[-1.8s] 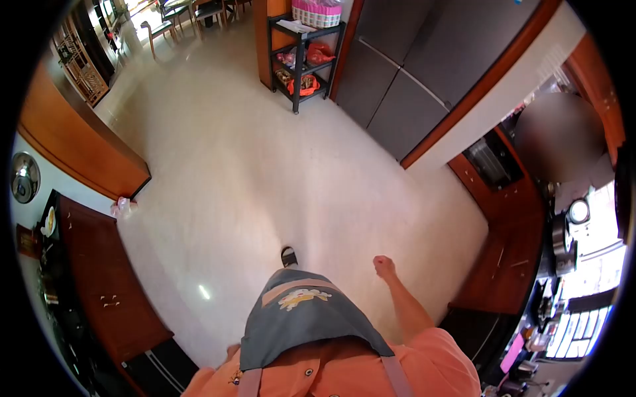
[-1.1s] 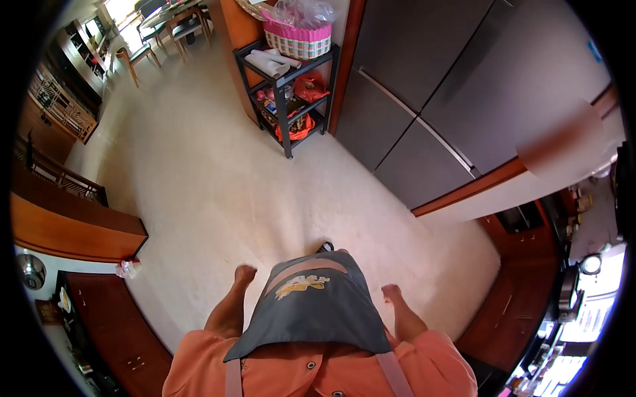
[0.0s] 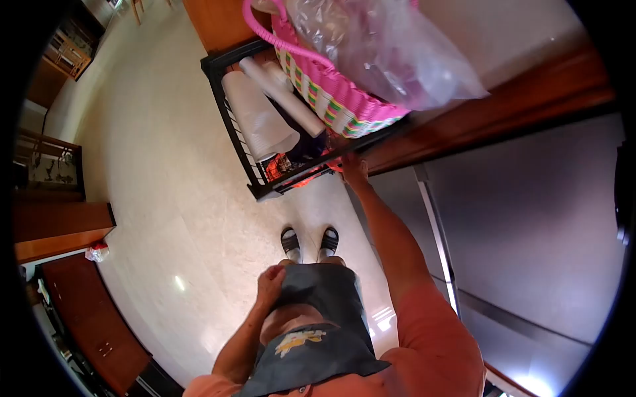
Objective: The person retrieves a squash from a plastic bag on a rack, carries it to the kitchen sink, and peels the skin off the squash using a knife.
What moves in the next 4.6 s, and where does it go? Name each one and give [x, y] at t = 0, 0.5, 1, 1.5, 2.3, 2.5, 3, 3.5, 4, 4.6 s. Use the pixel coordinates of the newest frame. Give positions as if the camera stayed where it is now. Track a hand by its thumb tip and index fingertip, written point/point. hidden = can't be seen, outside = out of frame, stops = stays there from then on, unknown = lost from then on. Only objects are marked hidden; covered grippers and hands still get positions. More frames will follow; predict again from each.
green and orange mottled squash: hidden hidden hidden hidden [353, 244] [353, 251] [379, 264] [351, 263] [196, 396] outside
red plastic bag: [333, 162] [336, 168] [338, 172] [340, 177] [336, 251] [319, 255] [320, 196] [320, 145] [320, 145] hidden
left hand: [284, 271]/[284, 268] [295, 272]/[295, 271] [297, 268]/[297, 267] [301, 260]/[302, 259] [317, 227]/[320, 225] [308, 224]/[310, 222] [288, 148]/[292, 149] [301, 253]/[304, 250] outside/[185, 382] outside
right hand: [341, 155]/[343, 153] [324, 138]/[327, 132] [339, 135]/[332, 133] [352, 142]/[342, 140] [356, 247]/[348, 229] [376, 254]/[350, 246] [403, 272]/[372, 260] [379, 275]/[354, 243] outside [246, 314]/[246, 305]

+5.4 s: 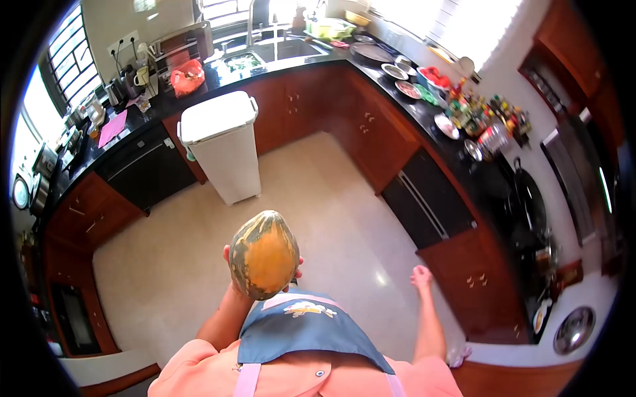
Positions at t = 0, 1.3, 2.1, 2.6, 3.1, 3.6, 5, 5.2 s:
green and orange mottled squash: [263, 255] [277, 58] [277, 47] [276, 48] [276, 49] [284, 49] stops
small kitchen knife: hidden [299, 36] [299, 36] [299, 36] [294, 37] [306, 33] [290, 52] [294, 52]
left hand: [224, 241]/[284, 229] [269, 54]/[272, 58] [284, 49]/[268, 46] [284, 49]/[267, 48] [286, 50]/[267, 47] [291, 46]/[275, 51] stops
right hand: [413, 268]/[416, 265] [324, 67]/[324, 68] [286, 25]/[284, 26] [268, 33]/[265, 31] [299, 37]/[300, 38] [310, 32]/[309, 32] [297, 50]/[297, 49] [298, 51]/[298, 51]

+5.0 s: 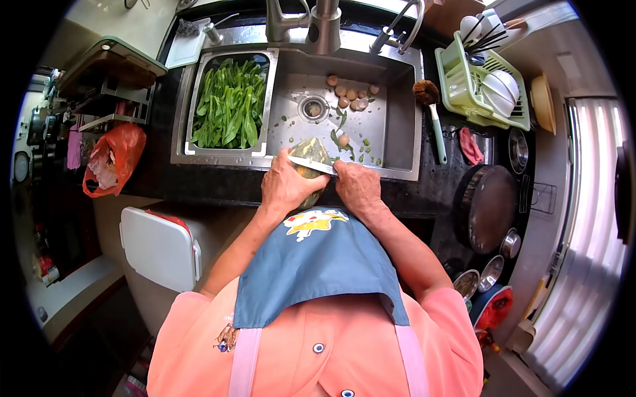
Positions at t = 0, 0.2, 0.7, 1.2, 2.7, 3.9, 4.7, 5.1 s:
green and orange mottled squash: [309, 167] [309, 167] [306, 167] [302, 167] [297, 171] [302, 175] [323, 279] [333, 303]
small kitchen knife: [320, 167] [342, 150] [341, 147] [343, 147] [334, 148] [315, 160] [362, 147] [359, 146]
right hand: [341, 174]/[342, 174] [352, 162]/[351, 162] [356, 159]/[356, 160] [357, 159]/[357, 161] [349, 162]/[348, 162] [335, 169]/[335, 168] [352, 170]/[347, 170] [350, 168]/[346, 168]

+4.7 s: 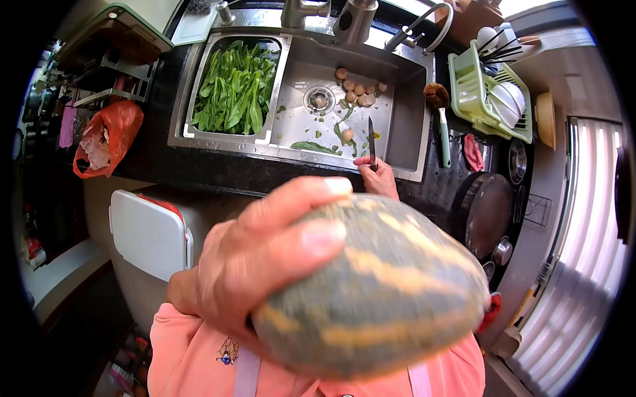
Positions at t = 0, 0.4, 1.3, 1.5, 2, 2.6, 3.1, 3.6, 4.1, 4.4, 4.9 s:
green and orange mottled squash: [373, 286] [397, 313] [310, 176] [310, 177] [313, 178] [311, 178] [311, 180] [305, 176] [308, 176] [310, 178] [313, 180]
small kitchen knife: [372, 144] [370, 142] [333, 174] [329, 172] [348, 154] [333, 165] [345, 153] [354, 148] [356, 149] [336, 159] [340, 158]
left hand: [331, 324]/[323, 200] [356, 336]/[358, 251] [316, 172]/[304, 152] [319, 174]/[301, 152] [321, 173]/[304, 155] [320, 175]/[303, 156] [320, 179]/[303, 158] [303, 174]/[298, 152] [298, 166]/[303, 150] [296, 167]/[310, 153] [304, 176]/[310, 153]
right hand: [360, 166]/[355, 165] [359, 164]/[354, 163] [351, 186]/[352, 183] [347, 186]/[347, 181] [361, 170]/[362, 170] [348, 176]/[349, 177] [363, 164]/[362, 165] [367, 162]/[366, 163] [366, 164]/[364, 165] [355, 167]/[355, 168] [362, 168]/[360, 168]

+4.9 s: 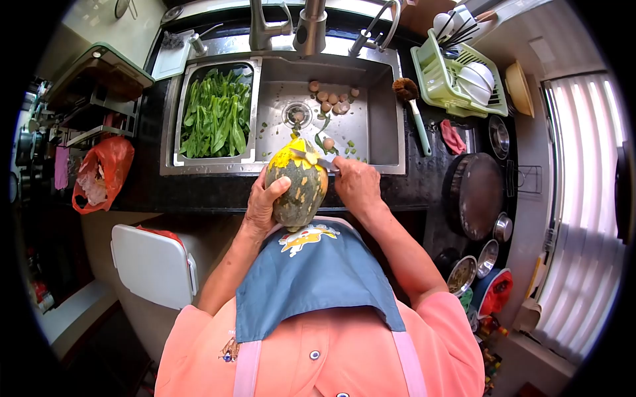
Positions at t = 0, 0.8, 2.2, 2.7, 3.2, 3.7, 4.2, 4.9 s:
green and orange mottled squash: [296, 184] [294, 182] [291, 180] [286, 171] [285, 178] [284, 178] [283, 177] [305, 179]
small kitchen knife: [320, 162] [317, 165] [318, 152] [348, 150] [336, 158] [322, 167] [304, 179] [318, 171]
left hand: [286, 179]/[291, 160] [287, 184]/[287, 153] [286, 207]/[282, 143] [259, 185]/[284, 141] [265, 152]/[310, 144] [238, 174]/[277, 150] [261, 170]/[284, 158] [290, 167]/[304, 156]
right hand: [342, 167]/[340, 168] [337, 172]/[335, 172] [338, 163]/[334, 164] [356, 170]/[352, 168] [215, 149]/[221, 135] [256, 138]/[252, 125] [329, 187]/[326, 179] [346, 180]/[344, 179]

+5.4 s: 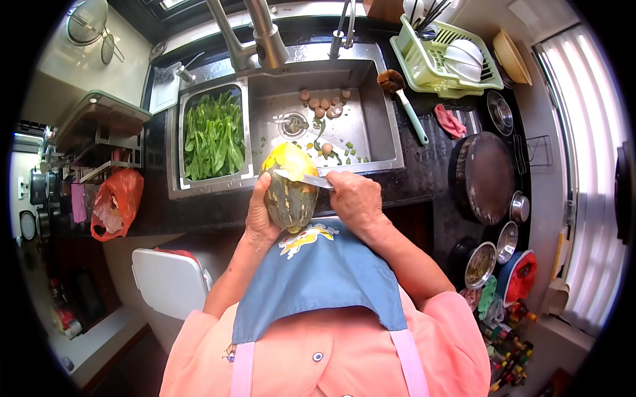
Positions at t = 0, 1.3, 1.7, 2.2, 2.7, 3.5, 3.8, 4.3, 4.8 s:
small kitchen knife: [308, 180] [339, 149] [311, 166] [303, 174] [310, 167] [331, 139] [323, 161] [334, 161] [338, 158]
left hand: [265, 173]/[286, 164] [269, 181]/[284, 165] [275, 184]/[282, 162] [249, 167]/[280, 159] [252, 169]/[282, 161] [241, 170]/[294, 163] [242, 171]/[290, 162] [247, 177]/[294, 168] [247, 172]/[293, 164]
right hand: [336, 185]/[334, 183] [349, 161]/[347, 163] [334, 172]/[331, 170] [327, 182]/[325, 181] [328, 175]/[328, 175] [331, 153]/[335, 150] [330, 169]/[331, 158] [341, 170]/[339, 172] [347, 171]/[347, 173]

